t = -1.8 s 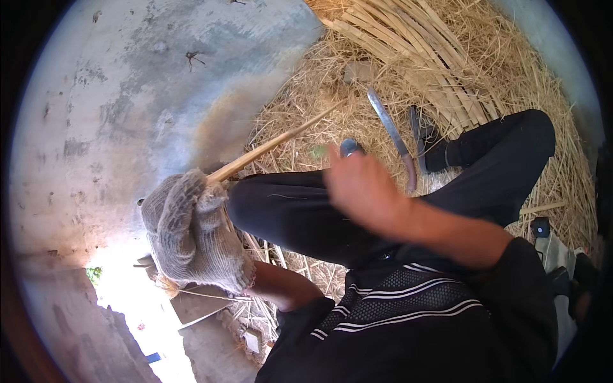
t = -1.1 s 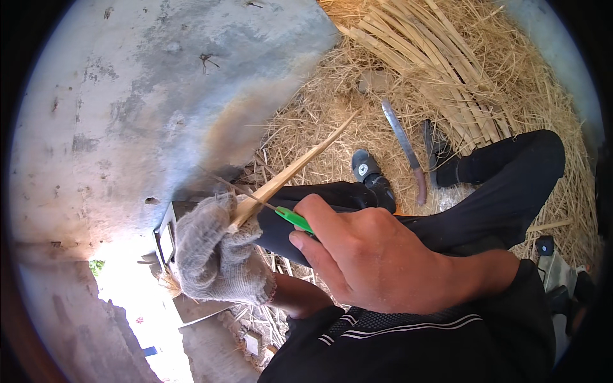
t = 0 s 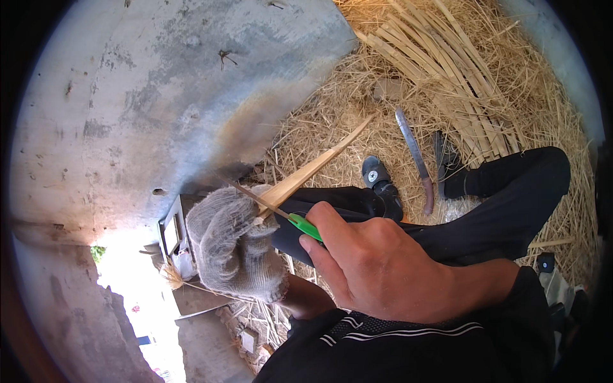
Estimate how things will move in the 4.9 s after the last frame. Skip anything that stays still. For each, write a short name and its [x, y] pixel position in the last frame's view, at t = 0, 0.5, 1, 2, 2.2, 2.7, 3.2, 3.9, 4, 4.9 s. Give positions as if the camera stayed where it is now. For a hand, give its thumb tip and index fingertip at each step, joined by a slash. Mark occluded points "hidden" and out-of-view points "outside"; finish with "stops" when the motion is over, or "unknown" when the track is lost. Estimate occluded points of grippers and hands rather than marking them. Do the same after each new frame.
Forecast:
long bamboo strip: [314, 166] [329, 165] [313, 164] [335, 154] [325, 152] [331, 123] [324, 131] [307, 75] [332, 60] [355, 81]
green utility knife: [297, 221] [348, 198] [383, 148] [366, 159] [334, 145] [398, 132] [343, 146] [369, 147] [380, 143] [351, 88]
left hand: [276, 216]/[242, 202] [289, 203]/[257, 189] [275, 195]/[249, 190] [287, 168]/[263, 160] [272, 168]/[249, 159] [226, 132]/[246, 130] [210, 131]/[244, 156] unknown
right hand: [314, 248]/[325, 234] [354, 225]/[369, 216] [386, 164]/[392, 162] [378, 184]/[386, 169] [343, 167]/[355, 152] [399, 144]/[402, 138] [355, 160]/[361, 153] [376, 168]/[369, 153] [386, 165]/[379, 150] [367, 107]/[369, 95]

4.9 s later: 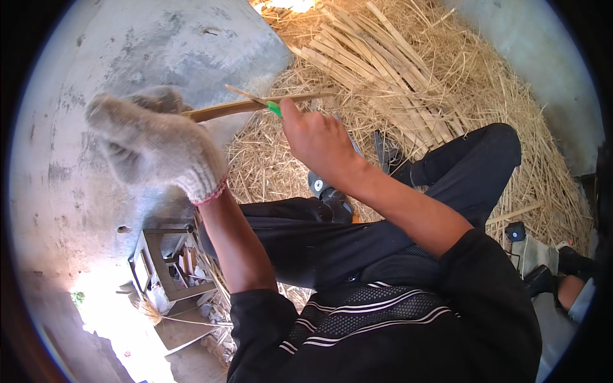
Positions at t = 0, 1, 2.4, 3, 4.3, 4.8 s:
long bamboo strip: [249, 105] [246, 114] [261, 113] [300, 109] [263, 111] [262, 134]
green utility knife: [272, 106] [289, 125] [299, 128] [398, 106] [289, 129] [292, 128]
left hand: [90, 98]/[138, 112] [133, 84]/[183, 96] [151, 108]/[152, 116] [174, 83]/[206, 114] [138, 129]/[181, 134] [149, 88]/[194, 109]
right hand: [288, 121]/[290, 110] [297, 144]/[308, 137] [307, 139]/[316, 136] [385, 119]/[391, 116] [292, 139]/[301, 134] [303, 140]/[308, 137]

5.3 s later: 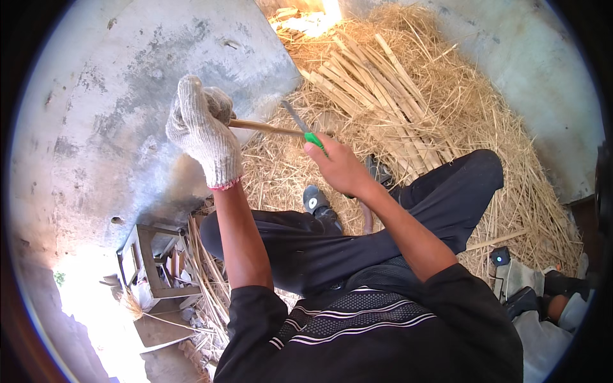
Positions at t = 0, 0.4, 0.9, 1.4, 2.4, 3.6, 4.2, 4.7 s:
long bamboo strip: [268, 128] [251, 119] [234, 120] [237, 125] [252, 134] [256, 142] [264, 141] [261, 150]
green utility knife: [310, 137] [333, 184] [343, 214] stops
long knife with wooden handle: [367, 213] [367, 213] [347, 178] [366, 118] [253, 146] [273, 160] [271, 149] [273, 170]
left hand: [183, 82]/[201, 117] [163, 78]/[178, 103] [137, 109]/[164, 117] [146, 112]/[172, 126] [161, 99]/[192, 109] [158, 112]/[175, 134] [166, 111]/[181, 142] [172, 129]/[187, 155]
right hand: [304, 148]/[306, 149] [331, 188]/[339, 188] [363, 210]/[370, 208] [399, 150]/[409, 138] [316, 187]/[318, 176] [301, 186]/[308, 182] [289, 183]/[296, 181] [305, 187]/[312, 185]

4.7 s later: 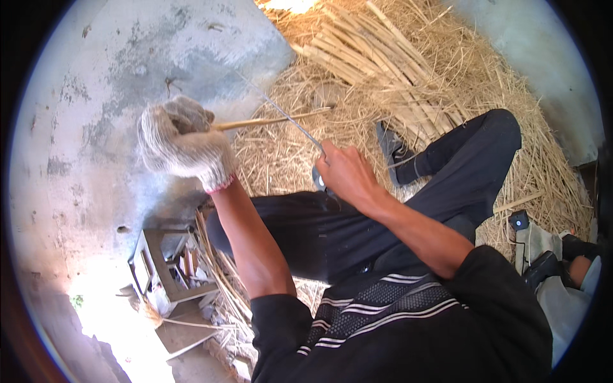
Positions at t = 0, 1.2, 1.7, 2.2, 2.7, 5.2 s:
long bamboo strip: [266, 121] [274, 85] [260, 73] [255, 41] [276, 26] hidden
long knife with wooden handle: [297, 124] [333, 101] [326, 100] [320, 67] [327, 64] [361, 142]
left hand: [156, 111]/[177, 140] [146, 49]/[171, 68] [143, 24]/[173, 37] outside outside unknown
right hand: [318, 161]/[325, 158] [346, 138]/[349, 137] [340, 133]/[345, 134] [342, 106]/[346, 106] [342, 100]/[345, 101] [370, 166]/[375, 168]

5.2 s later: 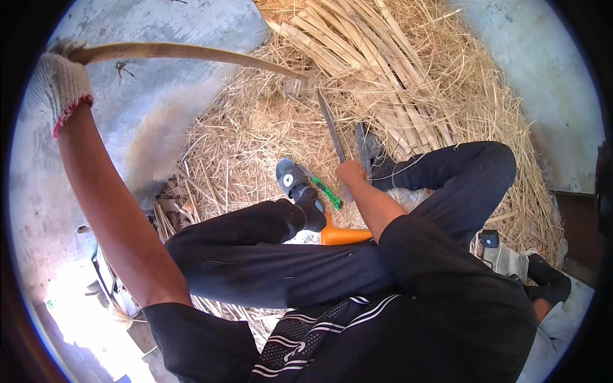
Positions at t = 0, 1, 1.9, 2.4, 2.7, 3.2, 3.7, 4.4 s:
long bamboo strip: hidden [117, 136] [223, 202] [205, 241] [240, 246] [252, 237] [235, 249] [237, 245]
green utility knife: [324, 190] [338, 125] [284, 166] [305, 149] [249, 260] [270, 234] [277, 235] [248, 268]
long knife with wooden handle: [337, 146] [360, 198] stops
right hand: [342, 165]/[347, 166] [343, 132]/[352, 130] [286, 206]/[297, 189] [313, 173]/[322, 164] [290, 277]/[288, 248] [300, 274]/[308, 256] [302, 270]/[308, 240] [281, 312]/[286, 292]

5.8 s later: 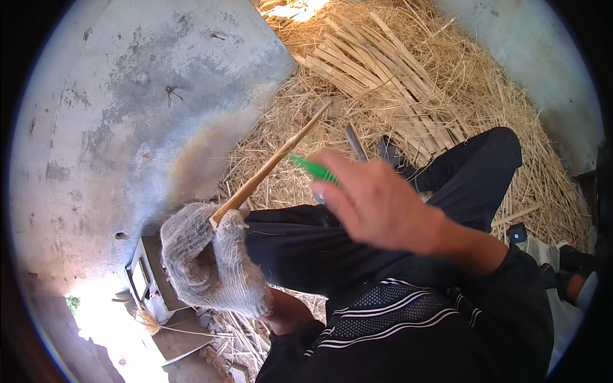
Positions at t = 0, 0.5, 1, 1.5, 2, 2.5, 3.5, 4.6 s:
long bamboo strip: [272, 163] [284, 159] [283, 162] [264, 153] [272, 144] [263, 151] [262, 150] [277, 114]
green utility knife: [304, 164] [327, 155] [289, 176] [305, 152] [341, 133] [315, 145] [293, 147] [316, 115]
left hand: [220, 212]/[208, 217] [244, 212]/[221, 217] [219, 212]/[211, 218] [197, 203]/[192, 205] [199, 201]/[193, 204] [181, 210]/[177, 198] [180, 203]/[176, 187] [172, 130]/[209, 160]
right hand: [321, 184]/[322, 163] [326, 189]/[334, 180] [303, 194]/[312, 179] [312, 171]/[322, 162] [334, 150]/[343, 150] [324, 163]/[332, 156] [301, 160]/[312, 154] [326, 134]/[331, 128]

